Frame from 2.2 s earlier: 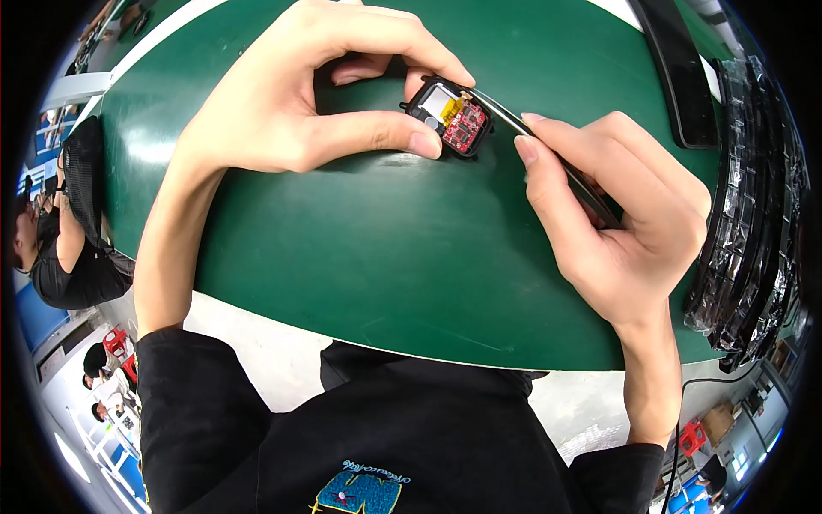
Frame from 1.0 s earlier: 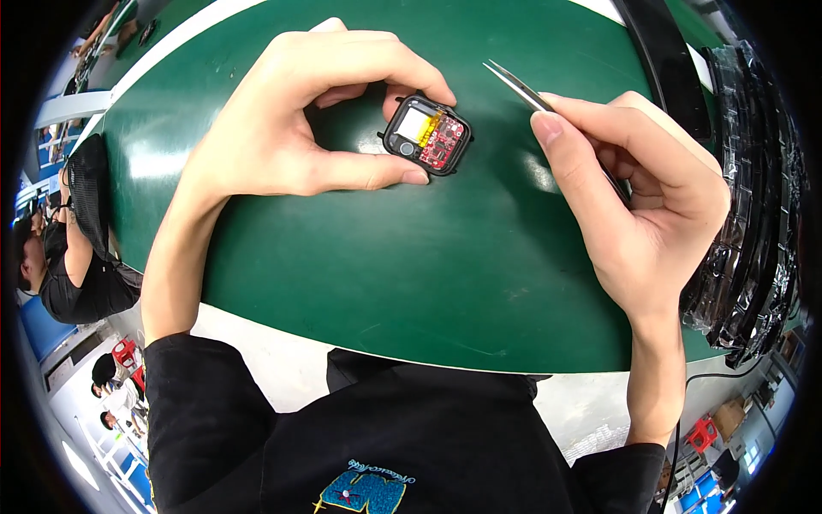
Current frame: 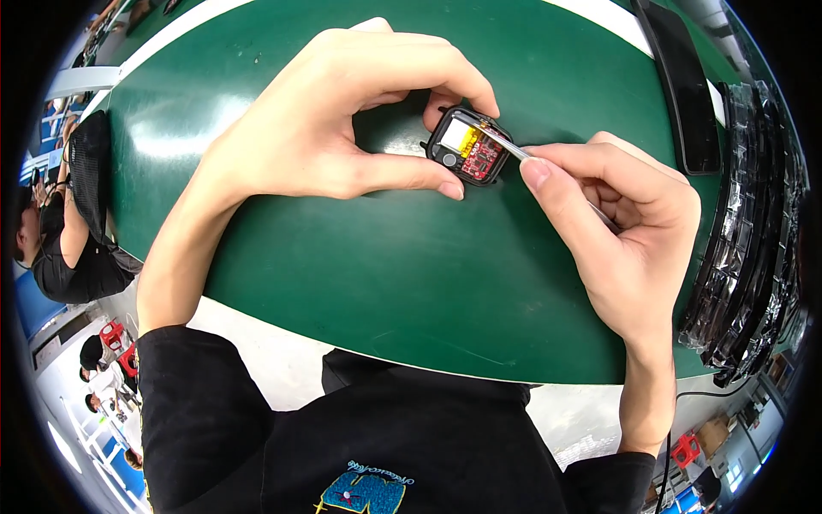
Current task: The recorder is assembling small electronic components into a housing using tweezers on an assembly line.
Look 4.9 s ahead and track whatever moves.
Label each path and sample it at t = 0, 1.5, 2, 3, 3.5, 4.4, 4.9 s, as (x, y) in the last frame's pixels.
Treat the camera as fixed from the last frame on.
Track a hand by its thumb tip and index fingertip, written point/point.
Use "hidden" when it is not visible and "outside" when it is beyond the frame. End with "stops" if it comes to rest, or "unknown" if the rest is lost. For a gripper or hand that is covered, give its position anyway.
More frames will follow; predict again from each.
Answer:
metal tweezers: (546, 175) (557, 172) (573, 162) (582, 133) (555, 144) (617, 105) (590, 141)
black watch housing with red circuit board: (467, 146) (466, 147) (464, 148) (452, 120) (452, 120) (448, 107) (454, 139)
black watch housing with red circuit board: hidden hidden (669, 7) (669, 7) (672, 23) (353, 12) (353, 12)
left hand: (437, 191)/(486, 116) (426, 201)/(485, 117) (430, 195)/(489, 122) (489, 99)/(514, 34) (672, 28)/(684, 16) (469, 167)/(485, 79) (426, 181)/(459, 101)
right hand: (536, 173)/(529, 162) (543, 171)/(534, 156) (563, 165)/(557, 146) (578, 115)/(574, 106) (548, 143)/(543, 129) (617, 106)/(606, 104) (585, 149)/(578, 136)

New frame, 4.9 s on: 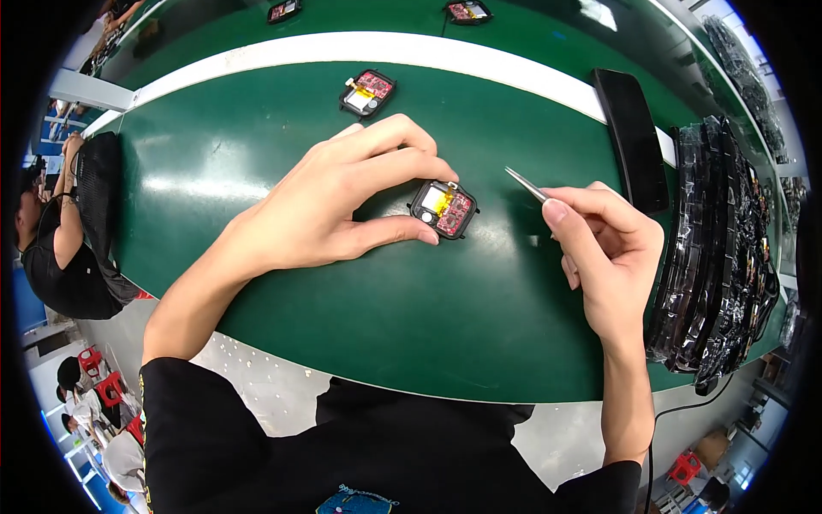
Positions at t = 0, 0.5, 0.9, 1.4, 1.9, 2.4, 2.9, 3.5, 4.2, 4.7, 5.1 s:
metal tweezers: (550, 204) (516, 239) (515, 237) (519, 237) (515, 237) (514, 242) (513, 243) (513, 243) (512, 248) stops
black watch housing with red circuit board: (444, 208) (448, 226) (446, 224) (449, 217) (441, 222) (439, 228) stops
left hand: (422, 240)/(449, 177) (423, 265)/(451, 197) (422, 268)/(449, 194) (424, 259)/(447, 184) (413, 265)/(441, 190) (414, 269)/(445, 199) (417, 264)/(446, 207) (415, 261)/(445, 207) (417, 262)/(447, 204) (412, 261)/(445, 204) (418, 265)/(446, 206)
right hand: (546, 211)/(541, 200) (514, 241)/(509, 234) (506, 234)/(503, 226) (509, 233)/(506, 212) (503, 236)/(500, 219) (504, 241)/(497, 227) (502, 242)/(498, 228) (503, 241)/(498, 227) (508, 246)/(503, 231) stops

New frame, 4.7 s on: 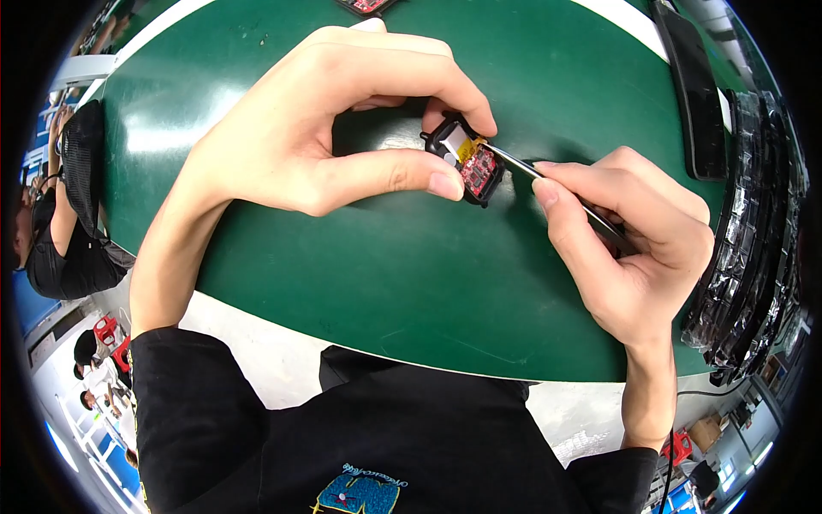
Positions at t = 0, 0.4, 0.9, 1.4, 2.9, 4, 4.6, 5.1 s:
metal tweezers: (557, 193) (556, 194) (562, 194) (566, 170) (591, 151) (612, 138) (575, 131) (571, 113)
black watch housing with red circuit board: (465, 159) (467, 161) (466, 149) (457, 125) (457, 125) (468, 163) (450, 114) hidden
left hand: (427, 201)/(473, 127) (435, 206)/(475, 129) (430, 194)/(469, 119) (700, 54)/(671, 6) outside (433, 204)/(469, 127) (425, 167)/(427, 60) unknown
right hand: (551, 188)/(547, 168) (549, 192)/(547, 167) (553, 184)/(561, 172) (550, 168)/(548, 153) (582, 146)/(579, 134) (603, 133)/(594, 127) (563, 125)/(559, 111) (576, 121)/(565, 118)

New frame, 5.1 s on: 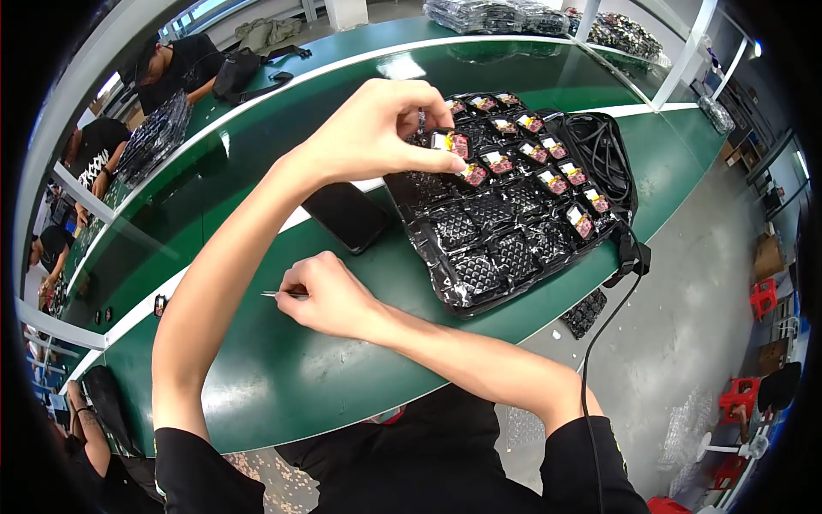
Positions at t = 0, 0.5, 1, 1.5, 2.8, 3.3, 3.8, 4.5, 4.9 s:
metal tweezers: (285, 294) (280, 299) (301, 287) (308, 282) (306, 311) (304, 311) (306, 313) (305, 317) (304, 320)
black watch housing with red circuit board: (450, 146) (446, 108) hidden hidden hidden hidden hidden hidden hidden
black watch housing with red circuit board: (165, 335) (165, 335) (165, 335) (220, 348) (272, 326) (270, 322) (268, 328) stops
left hand: (448, 169)/(440, 133) (445, 131)/(472, 102) (172, 310)/(164, 290) (233, 361)/(223, 326) (281, 354)/(274, 307) (279, 348)/(268, 307) (274, 358)/(268, 313) (276, 357)/(271, 318) (277, 358)/(271, 320)
right hand: (285, 297)/(289, 297) (279, 302)/(284, 302) (294, 290)/(297, 287) (301, 283)/(304, 285) (307, 312)/(300, 308) (304, 312)/(290, 303) (306, 315)/(297, 310) (305, 320)/(294, 314) (306, 323)/(295, 318)

